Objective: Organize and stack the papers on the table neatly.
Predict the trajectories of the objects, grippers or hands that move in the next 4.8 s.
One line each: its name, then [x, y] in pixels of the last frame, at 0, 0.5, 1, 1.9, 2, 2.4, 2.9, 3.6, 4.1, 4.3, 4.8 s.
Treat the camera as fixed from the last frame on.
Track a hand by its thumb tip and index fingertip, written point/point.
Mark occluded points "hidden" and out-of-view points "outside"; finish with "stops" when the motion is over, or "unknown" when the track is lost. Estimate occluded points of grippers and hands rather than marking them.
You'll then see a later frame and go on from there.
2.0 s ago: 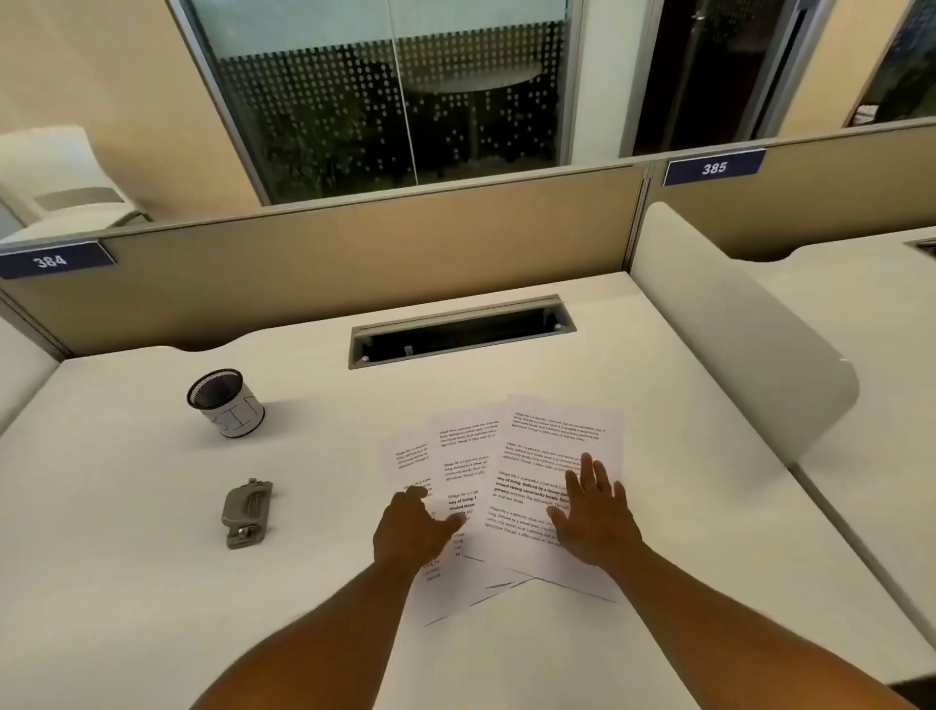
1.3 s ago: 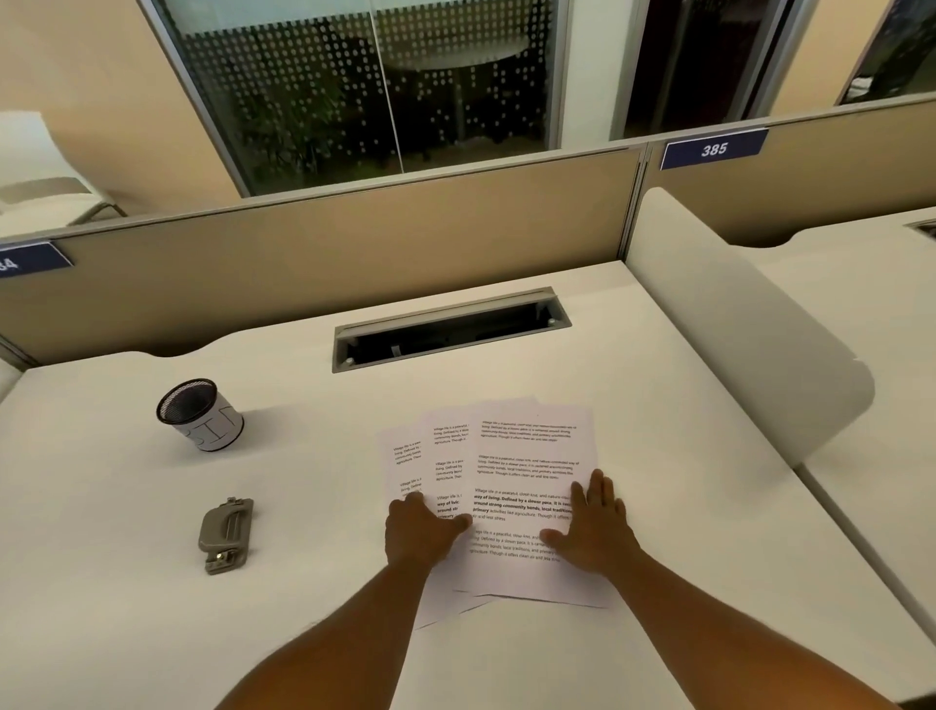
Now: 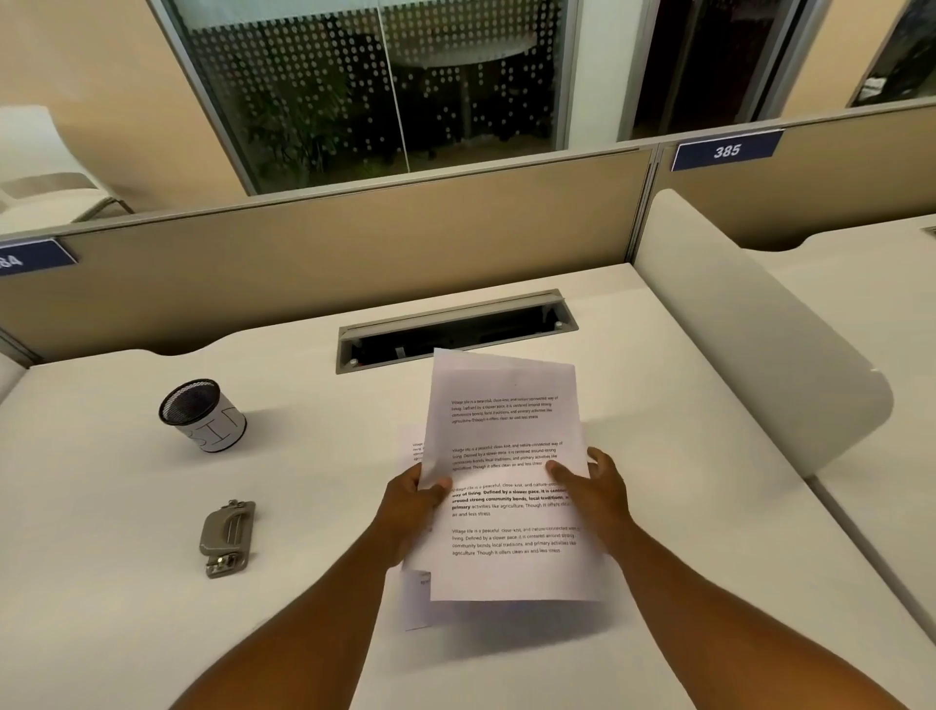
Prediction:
stack of printed white papers: [506, 480] [518, 487] [522, 517] [504, 512] [502, 498] [482, 454] [476, 435] [474, 401] [480, 435] stops
left hand: [449, 482]/[451, 474] [415, 488]/[409, 495] [461, 510]/[391, 509] [455, 491]/[455, 489] [457, 477]/[456, 475] [442, 439]/[451, 430] [427, 425]/[425, 418] [426, 409]/[422, 397] [441, 438]/[435, 422] [437, 431]/[431, 419] [438, 449]/[433, 431]
right hand: [550, 464]/[581, 452] [570, 471]/[576, 460] [580, 500]/[587, 501] [552, 488]/[546, 488] [549, 484]/[548, 482] [527, 449]/[532, 441] [520, 434]/[529, 412] [520, 405]/[530, 386] [516, 439]/[528, 414] [523, 430]/[538, 406] [538, 442]/[544, 428]

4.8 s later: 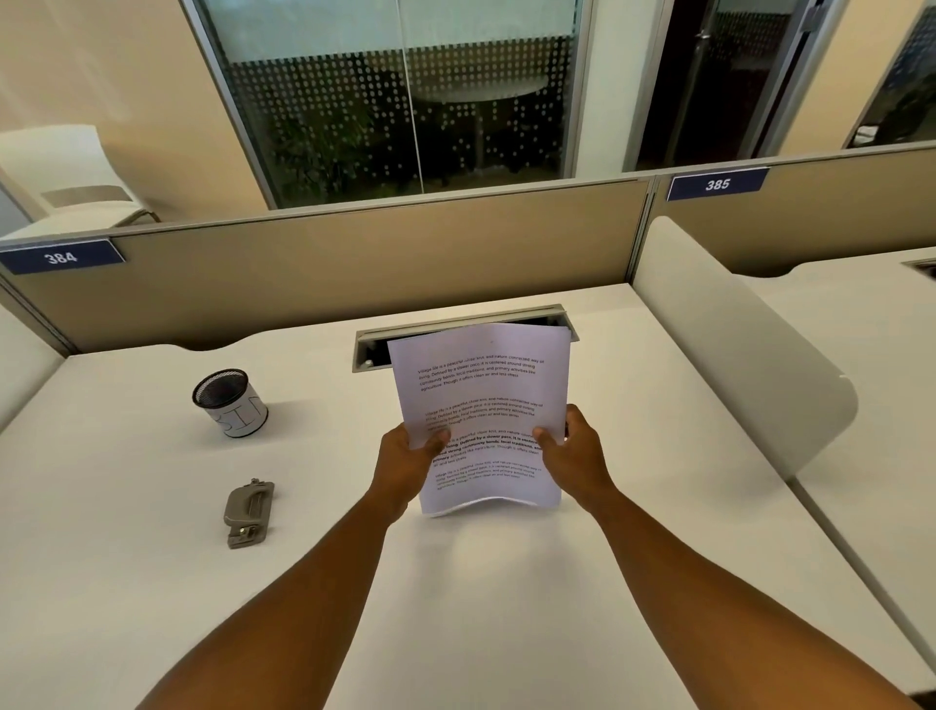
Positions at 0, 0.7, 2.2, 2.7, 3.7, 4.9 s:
stack of printed white papers: [486, 420] [484, 422] [521, 364] [491, 372] [493, 447] [486, 446]
left hand: [448, 430]/[444, 415] [444, 433]/[440, 419] [425, 412]/[414, 405] [432, 408]/[426, 393] [423, 454]/[419, 439] [417, 474]/[413, 463]
right hand: [538, 428]/[543, 417] [540, 435]/[548, 420] [549, 404]/[558, 387] [531, 427]/[539, 398] [562, 466]/[572, 444] [560, 452]/[562, 439]

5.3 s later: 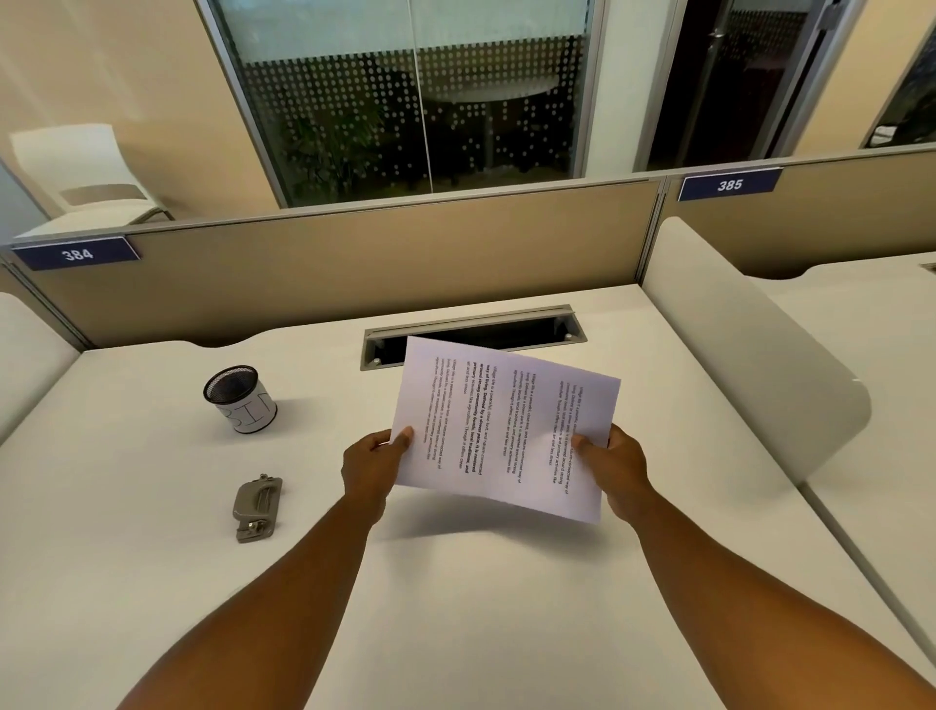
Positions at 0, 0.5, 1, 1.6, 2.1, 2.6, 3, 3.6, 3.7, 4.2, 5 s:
stack of printed white papers: [503, 429] [498, 392] [474, 376] [485, 378] [496, 424] [496, 427] [491, 428] [524, 383] [523, 375] [501, 369] [476, 393]
left hand: [408, 429]/[400, 438] [422, 406]/[418, 405] [432, 393]/[428, 380] [434, 384]/[438, 379] [448, 411]/[451, 405] [450, 415]/[451, 405] [450, 459]/[447, 437] [431, 432]/[417, 422] [428, 424]/[411, 417] [441, 412]/[433, 399] [405, 411]/[400, 401]
right hand: [576, 436]/[578, 428] [560, 429]/[565, 413] [543, 441]/[550, 419] [549, 445]/[555, 427] [549, 457]/[556, 446] [549, 449]/[553, 436] [546, 438]/[545, 428] [556, 415]/[560, 403] [556, 412]/[559, 400] [527, 419]/[529, 392] [567, 423]/[577, 411]

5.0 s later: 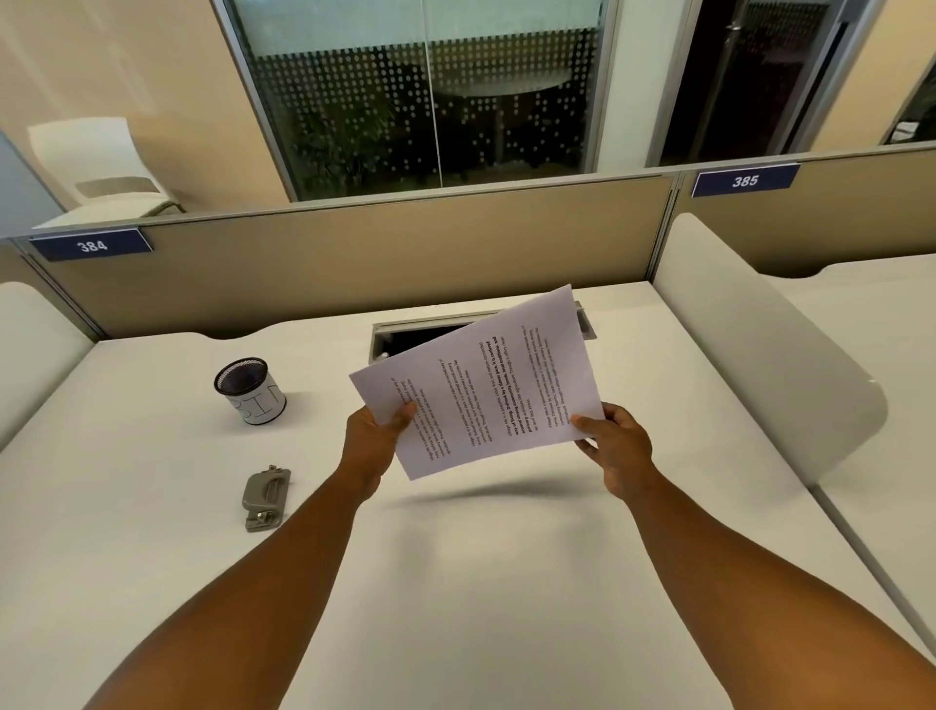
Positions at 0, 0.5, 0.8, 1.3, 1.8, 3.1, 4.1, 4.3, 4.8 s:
stack of printed white papers: [484, 388] [503, 420] [502, 433] [500, 436] [498, 439] [506, 390] [476, 391] [482, 408] [502, 447]
left hand: [413, 405]/[408, 395] [427, 425]/[425, 419] [428, 439]/[425, 425] [425, 433]/[423, 421] [422, 433]/[420, 423] [431, 409]/[427, 402] [431, 384]/[436, 378] [437, 393]/[441, 390] [456, 423]/[457, 425]
right hand: [575, 420]/[585, 408] [574, 445]/[582, 423] [571, 448]/[582, 428] [575, 441]/[583, 422] [575, 439]/[584, 420] [581, 431]/[585, 411] [563, 442]/[569, 434] [556, 437]/[563, 431] [550, 440]/[550, 431]

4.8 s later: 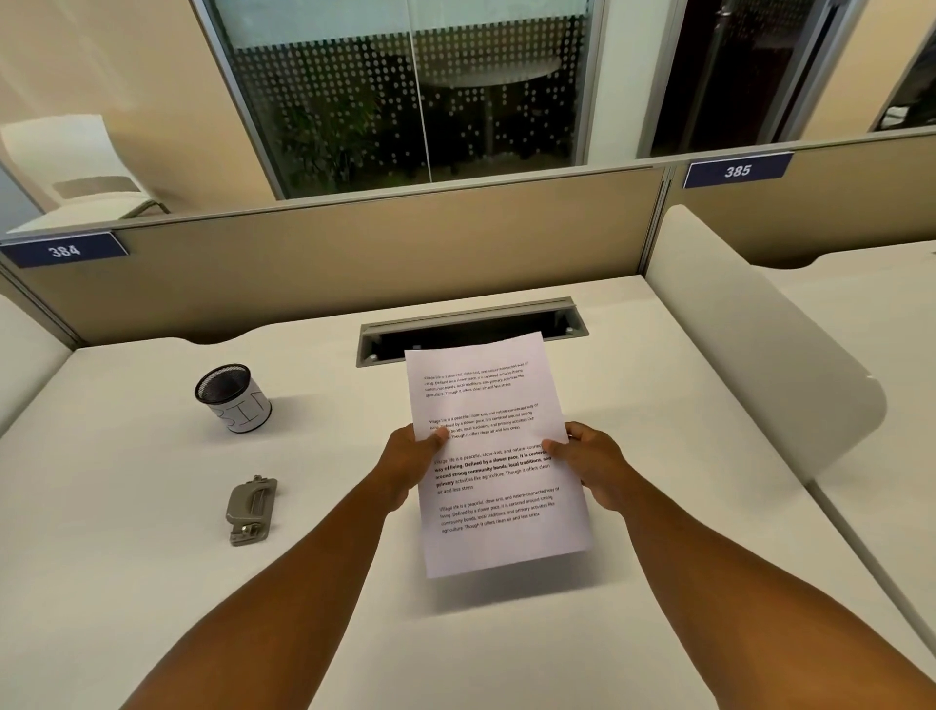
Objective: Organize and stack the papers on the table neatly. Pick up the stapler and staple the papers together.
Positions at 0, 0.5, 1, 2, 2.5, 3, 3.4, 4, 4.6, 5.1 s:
stack of printed white papers: [493, 452] [500, 451] [477, 454] [456, 460] [461, 452] [489, 446] [502, 447] [499, 460] [507, 467] [510, 466]
grey metal stapler (punch style): [250, 509] [250, 509] [250, 509] [253, 504] [310, 475] [380, 461] [412, 453] [425, 458] [435, 465] [438, 469]
left hand: [445, 429]/[446, 430] [371, 440]/[373, 435] [263, 475]/[259, 475] [238, 496]/[245, 522] [290, 468]/[300, 490] [370, 450]/[373, 469] [407, 444]/[404, 457] [419, 456]/[419, 473] [431, 456]/[430, 477] [431, 460]/[431, 483]
right hand: [542, 444]/[542, 435] [547, 447]/[544, 438] [521, 455]/[517, 448] [500, 455]/[496, 451] [506, 452]/[502, 445] [536, 451]/[530, 444] [549, 456]/[544, 449] [544, 458]/[539, 450] [554, 464]/[548, 455] [556, 466]/[550, 459]

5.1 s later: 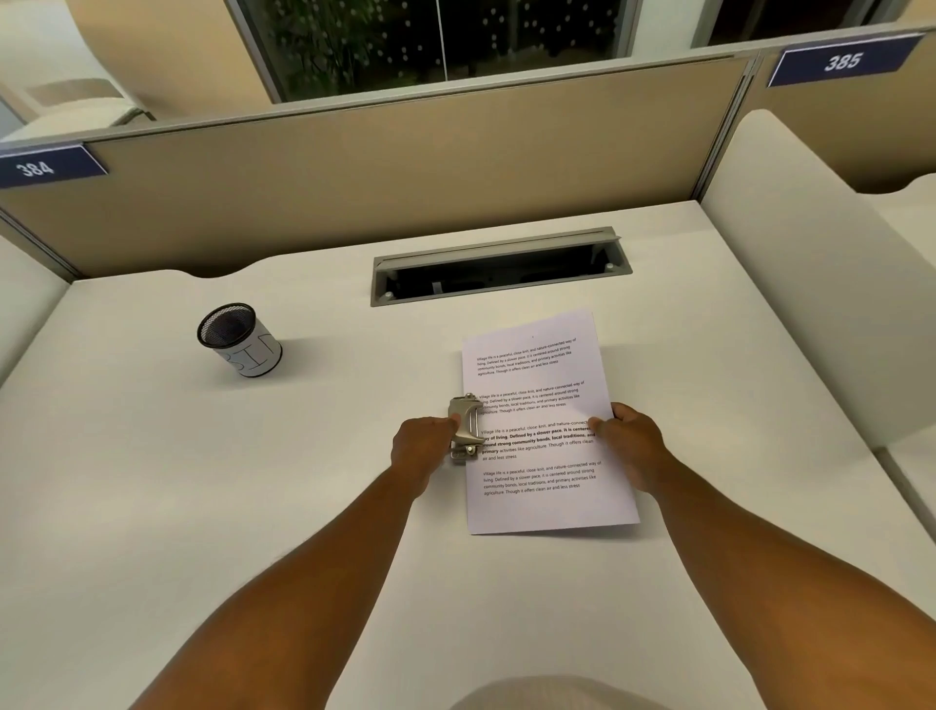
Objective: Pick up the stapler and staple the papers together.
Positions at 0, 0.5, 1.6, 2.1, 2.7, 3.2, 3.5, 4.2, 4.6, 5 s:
left hand: [456, 416]/[456, 439] [458, 421]/[456, 442] [456, 422]/[456, 434] [463, 417]/[458, 431] [461, 413]/[452, 410] [458, 413]/[457, 408] [458, 416]/[456, 408] [458, 414]/[462, 409] [459, 412]/[469, 425] [477, 421]/[456, 449]
right hand: [594, 424]/[587, 416] [593, 429]/[587, 421] [601, 418]/[611, 413] [557, 424]/[568, 407] [556, 433]/[564, 409] [557, 434]/[563, 408] [557, 434]/[564, 408] [555, 433]/[564, 406] [552, 431]/[560, 403] [551, 439]/[562, 406]

